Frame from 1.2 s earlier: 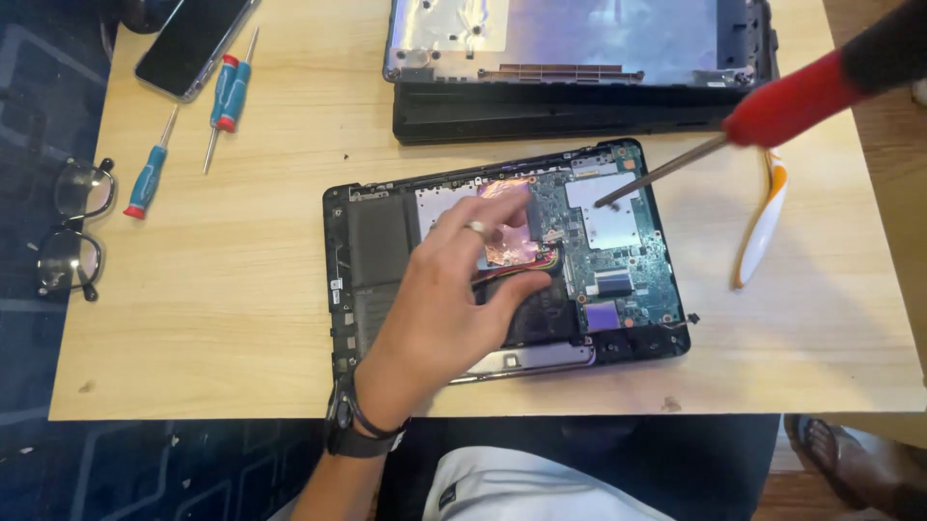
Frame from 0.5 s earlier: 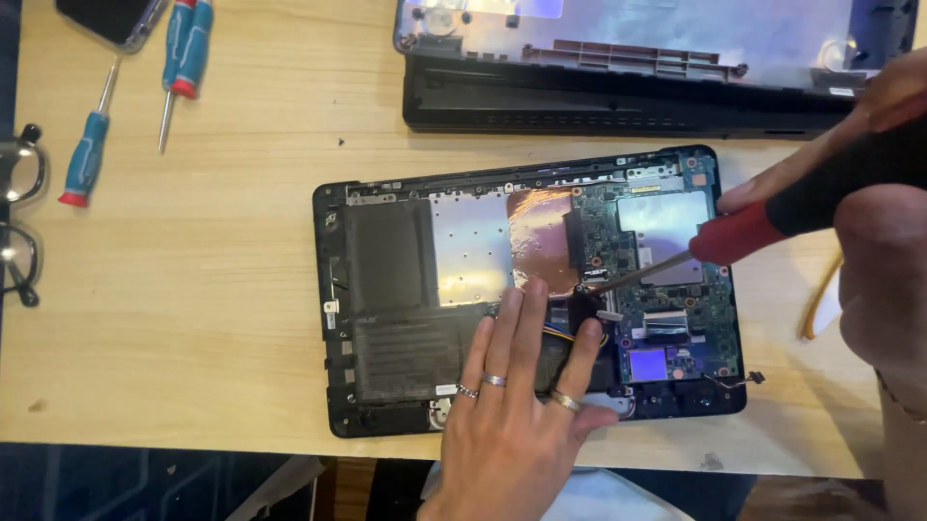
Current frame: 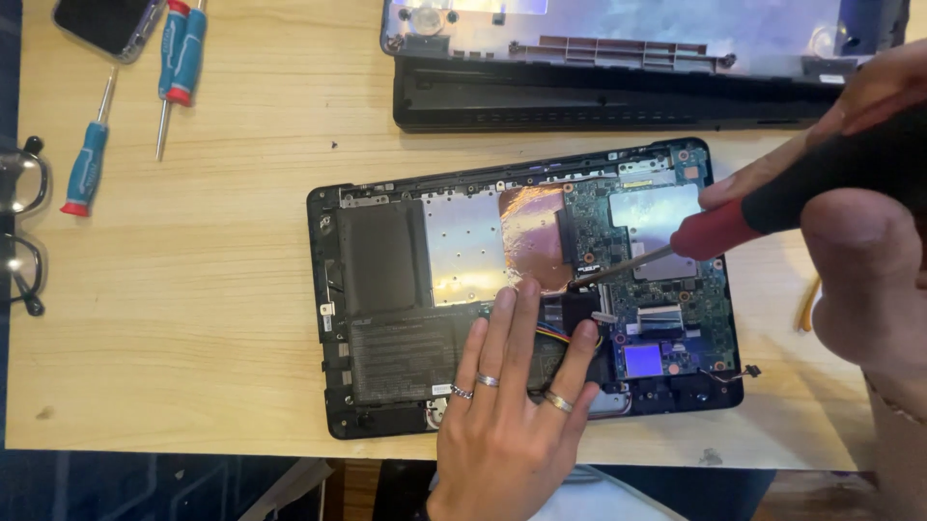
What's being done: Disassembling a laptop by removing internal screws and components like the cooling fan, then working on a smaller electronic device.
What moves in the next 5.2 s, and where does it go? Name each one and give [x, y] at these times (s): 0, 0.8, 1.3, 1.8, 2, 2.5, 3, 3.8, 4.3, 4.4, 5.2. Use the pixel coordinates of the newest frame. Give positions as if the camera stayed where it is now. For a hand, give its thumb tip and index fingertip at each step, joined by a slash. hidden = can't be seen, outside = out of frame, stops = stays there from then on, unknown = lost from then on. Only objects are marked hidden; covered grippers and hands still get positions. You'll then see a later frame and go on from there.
large red and black screwdriver: [739, 223] [741, 221] [764, 220] [756, 215] [756, 214] [770, 206] [758, 214] [723, 225] [678, 242] [695, 255] [662, 272]
left hand: [599, 381]/[592, 323] [595, 379]/[591, 323] [600, 380]/[586, 323] [597, 377]/[589, 321] [598, 378]/[590, 322] [599, 377]/[592, 322] [599, 379]/[590, 321] [600, 384]/[592, 328] [646, 294]/[669, 304] [665, 310]/[670, 321] [656, 330]/[628, 264]
right hand: [826, 203]/[823, 87] [829, 191]/[811, 114] [873, 185]/[788, 148] [866, 167]/[837, 96] [861, 173]/[823, 114] [876, 161]/[842, 99] [876, 176]/[839, 105] [779, 231]/[803, 90] [683, 301]/[685, 189] [655, 319]/[699, 148] [577, 326]/[671, 265]

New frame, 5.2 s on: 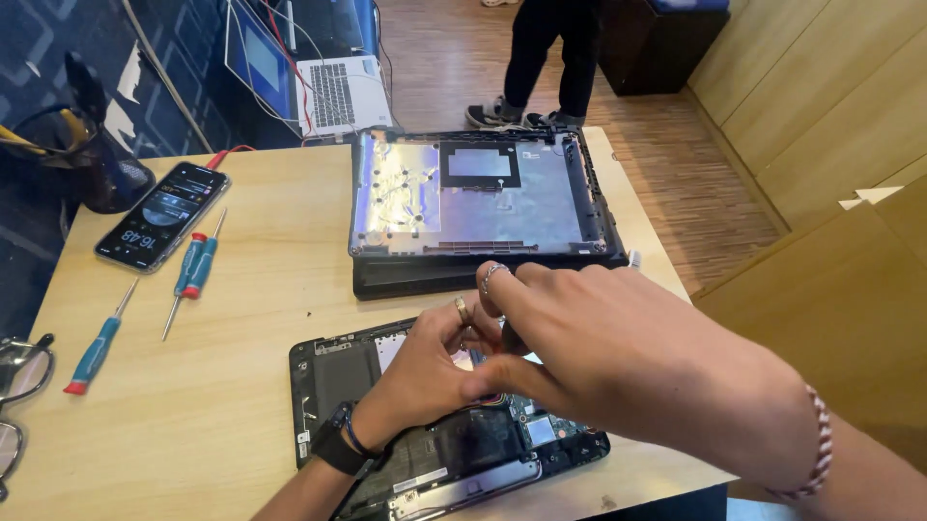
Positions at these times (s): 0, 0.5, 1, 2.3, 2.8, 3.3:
large red and black screwdriver: [510, 344] [519, 368] hidden [531, 325] [518, 312] [551, 308]
left hand: [523, 386]/[499, 349] [505, 372]/[511, 381] [492, 372]/[500, 374] [508, 383]/[513, 338] [503, 365]/[507, 341] [509, 381]/[500, 322]
right hand: [467, 369]/[508, 336] [513, 376]/[503, 363] [493, 361]/[507, 302] unknown

